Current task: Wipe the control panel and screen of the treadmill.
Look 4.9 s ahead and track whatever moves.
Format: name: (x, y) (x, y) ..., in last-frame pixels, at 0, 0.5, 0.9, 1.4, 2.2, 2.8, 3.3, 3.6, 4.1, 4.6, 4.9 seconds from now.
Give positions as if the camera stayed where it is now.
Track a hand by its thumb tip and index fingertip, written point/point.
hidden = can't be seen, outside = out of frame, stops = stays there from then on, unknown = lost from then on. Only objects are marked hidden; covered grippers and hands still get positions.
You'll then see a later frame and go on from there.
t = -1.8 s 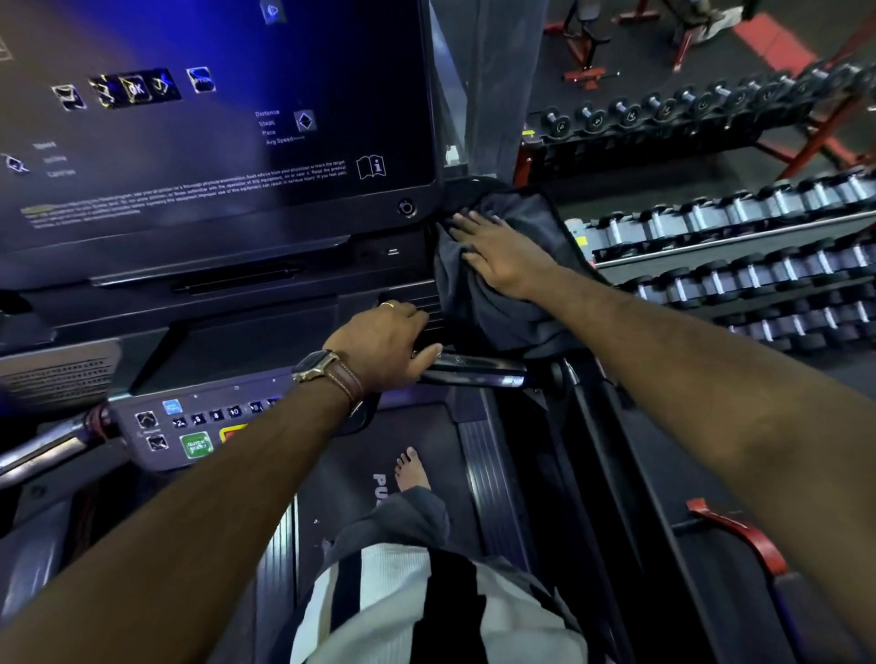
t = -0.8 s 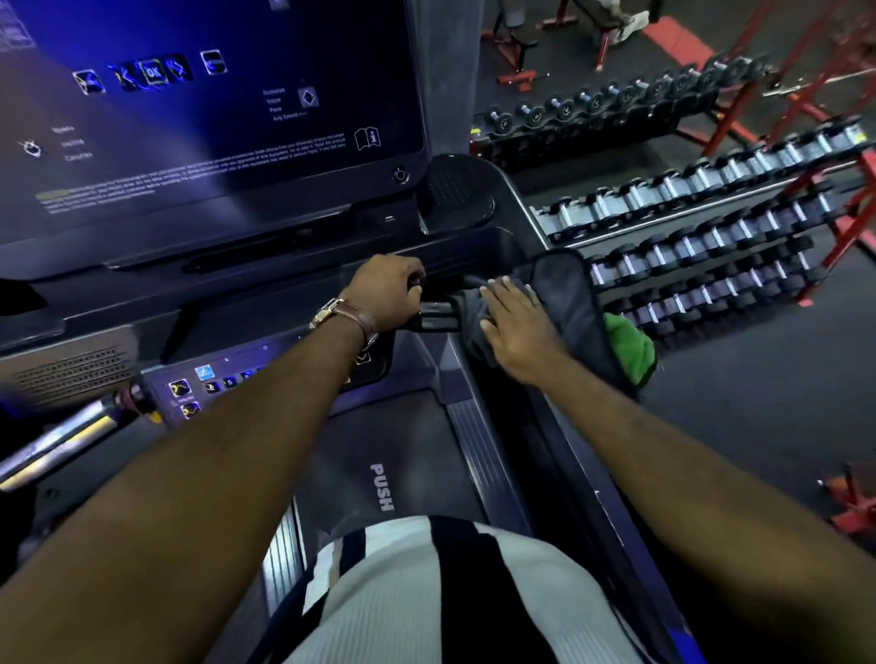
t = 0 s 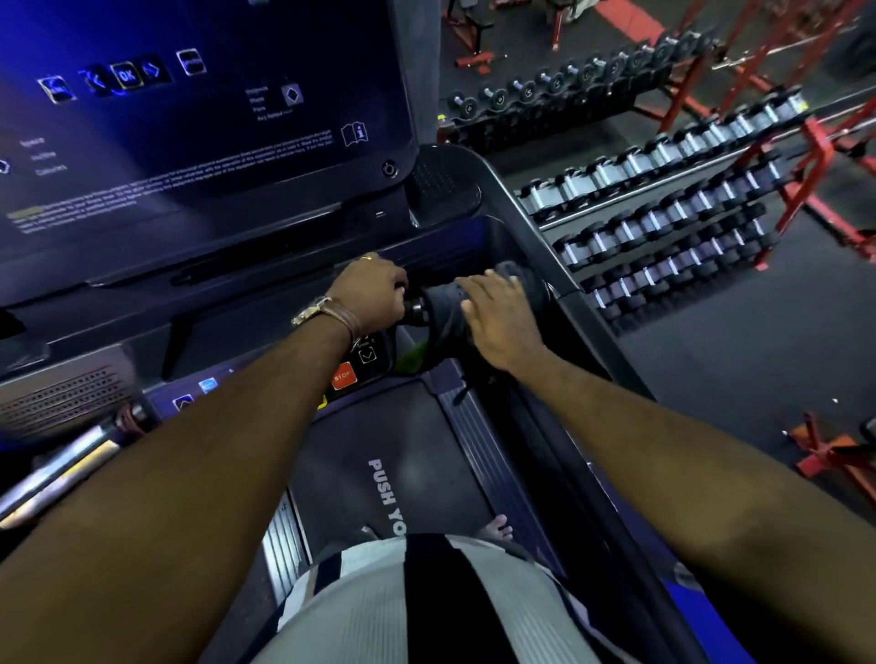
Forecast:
dark grey and green cleaning cloth: (463, 312) (463, 325) (459, 325) (478, 319) (460, 320) (470, 321) (443, 331) (484, 324) (478, 325) (532, 331) (560, 328)
left hand: (400, 288)/(401, 286) (390, 286)/(407, 281) (396, 294)/(406, 289) (395, 292)/(407, 285) (399, 291)/(403, 291) (397, 295)/(399, 291) (395, 291)/(398, 287) (389, 285)/(396, 279) (417, 294)/(403, 290) (432, 308)/(410, 301) (424, 304)/(411, 300)
right hand: (459, 309)/(456, 279) (406, 318)/(403, 294) (481, 275)/(486, 294) (426, 291)/(429, 292) (460, 289)/(462, 287) (422, 315)/(421, 295) (430, 318)/(421, 294) (429, 302)/(425, 289) (517, 322)/(498, 289) (531, 297)/(546, 261) (554, 318)/(550, 302)

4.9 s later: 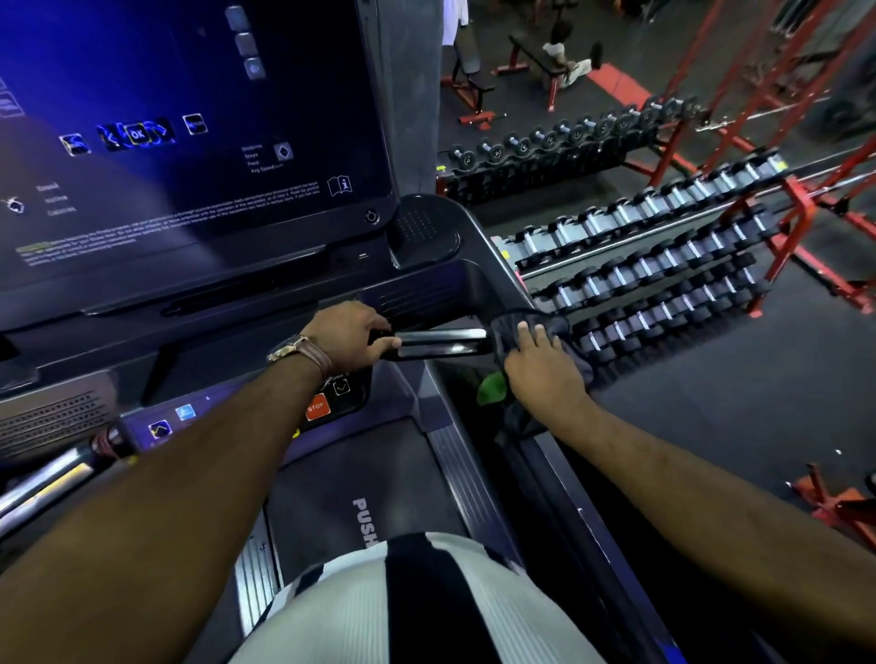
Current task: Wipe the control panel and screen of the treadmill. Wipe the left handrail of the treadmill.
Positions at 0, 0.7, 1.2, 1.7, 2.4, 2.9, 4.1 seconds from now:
dark grey and green cleaning cloth: (531, 367) (436, 350) (422, 380) (439, 361) (50, 491) (103, 461) (36, 517)
left hand: (398, 340)/(388, 336) (357, 334)/(364, 332) (363, 329)/(371, 315) (291, 365)/(307, 335) outside outside outside
right hand: (524, 357)/(522, 342) (416, 378)/(396, 361) (416, 360)/(385, 343) (436, 323)/(404, 319) (63, 438)/(39, 426) (69, 482)/(32, 461) outside

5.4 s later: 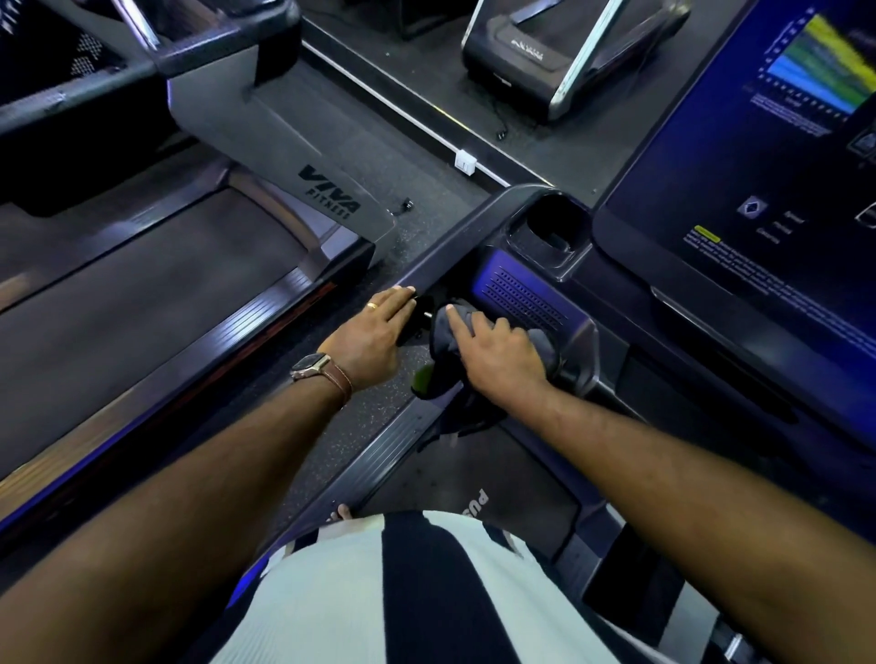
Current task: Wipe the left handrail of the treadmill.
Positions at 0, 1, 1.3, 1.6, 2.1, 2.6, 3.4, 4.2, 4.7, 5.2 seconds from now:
dark grey and green cleaning cloth: (479, 363) (490, 380) (479, 359) (498, 365) (346, 408) (156, 597) (118, 609) (122, 572) (149, 560) (177, 548)
left hand: (390, 343)/(407, 300) (382, 344)/(406, 301) (389, 347)/(408, 302) (386, 349)/(404, 302) (216, 447)/(195, 415) outside outside outside outside outside
right hand: (473, 352)/(459, 309) (503, 372)/(513, 336) (461, 341)/(456, 315) (479, 362)/(476, 355) (318, 412)/(297, 388) (103, 591)/(76, 546) (13, 633)/(85, 556) (60, 634)/(56, 574) unknown

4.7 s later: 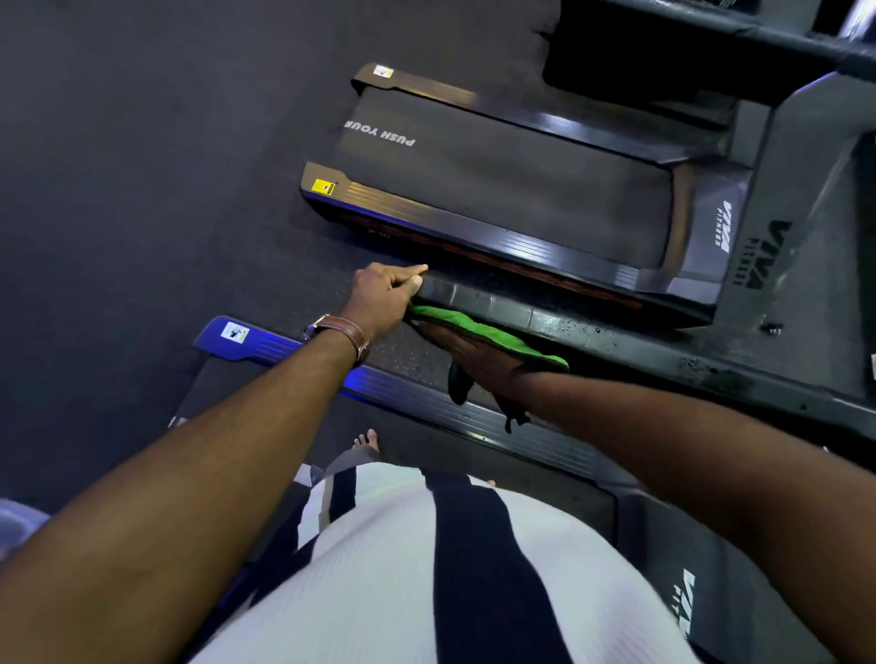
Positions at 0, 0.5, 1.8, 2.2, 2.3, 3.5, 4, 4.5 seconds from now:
dark grey and green cleaning cloth: (492, 331) (506, 345) (530, 356) (563, 359) (560, 359) (548, 347) (552, 354) (558, 361)
left hand: (414, 278)/(420, 268) (416, 276)/(422, 268) (472, 289)/(468, 282) (475, 288)/(471, 282) (477, 287)/(472, 282) (501, 283)/(481, 298) stops

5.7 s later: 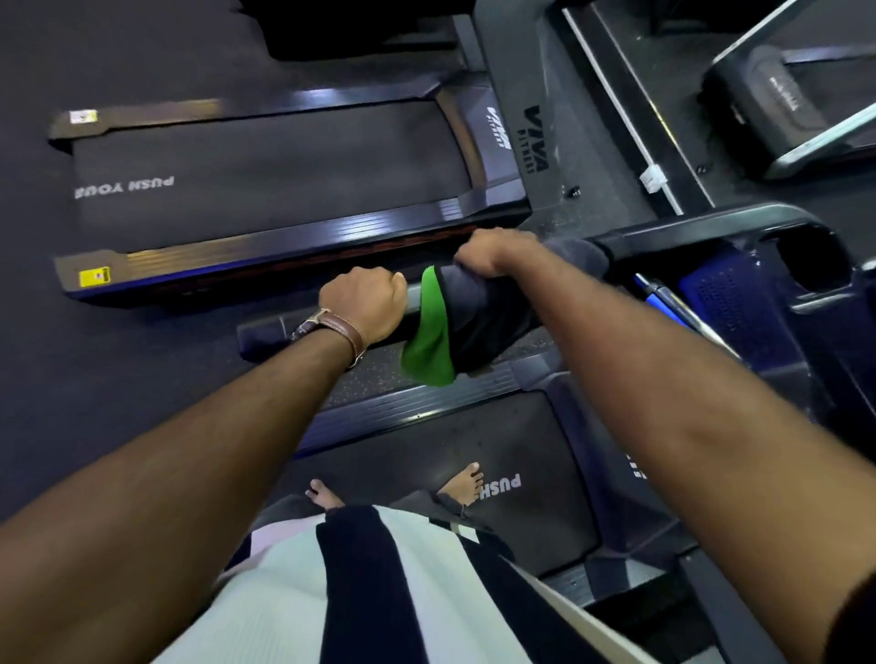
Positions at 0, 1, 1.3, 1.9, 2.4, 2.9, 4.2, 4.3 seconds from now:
dark grey and green cleaning cloth: (486, 308) (551, 290) (538, 291) (492, 311) (566, 301) (561, 281) (632, 270) (616, 276)
left hand: (398, 271)/(383, 293) (443, 259)/(424, 285) (469, 251)/(449, 271) (477, 251)/(453, 283) (478, 257)/(456, 275) (482, 257)/(470, 268) (554, 241)/(520, 268) (553, 238)/(524, 263)
right hand: (462, 259)/(472, 264) (510, 241)/(526, 259) (512, 281)/(506, 259) (559, 284)/(550, 280) (575, 255)/(577, 237) (556, 241)/(552, 246) (615, 232)/(615, 240) (588, 243)/(585, 242)

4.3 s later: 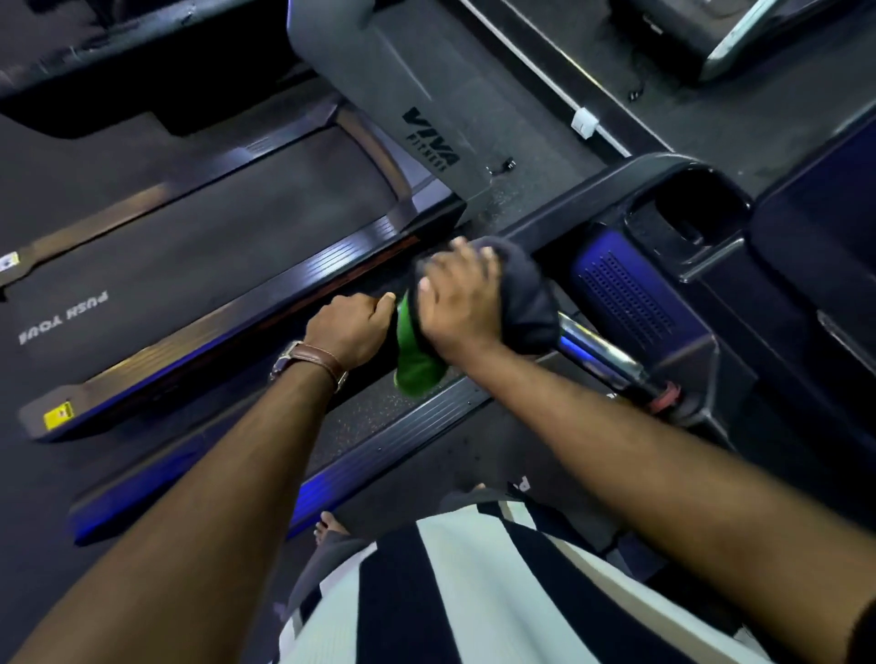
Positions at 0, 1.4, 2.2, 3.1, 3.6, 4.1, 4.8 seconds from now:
dark grey and green cleaning cloth: (479, 304) (487, 310) (500, 302) (516, 313) (512, 309) (506, 302) (526, 273)
left hand: (391, 291)/(377, 322) (425, 277)/(414, 287) (466, 238)/(447, 257) (470, 236)/(455, 251) (479, 231)/(464, 258) (473, 218)/(462, 243) (544, 194)/(542, 216)
right hand: (432, 283)/(437, 276) (464, 261)/(481, 237) (516, 226)/(519, 198) (472, 221)/(472, 239) (527, 214)/(525, 220) (498, 200)/(508, 210) (584, 194)/(607, 172)

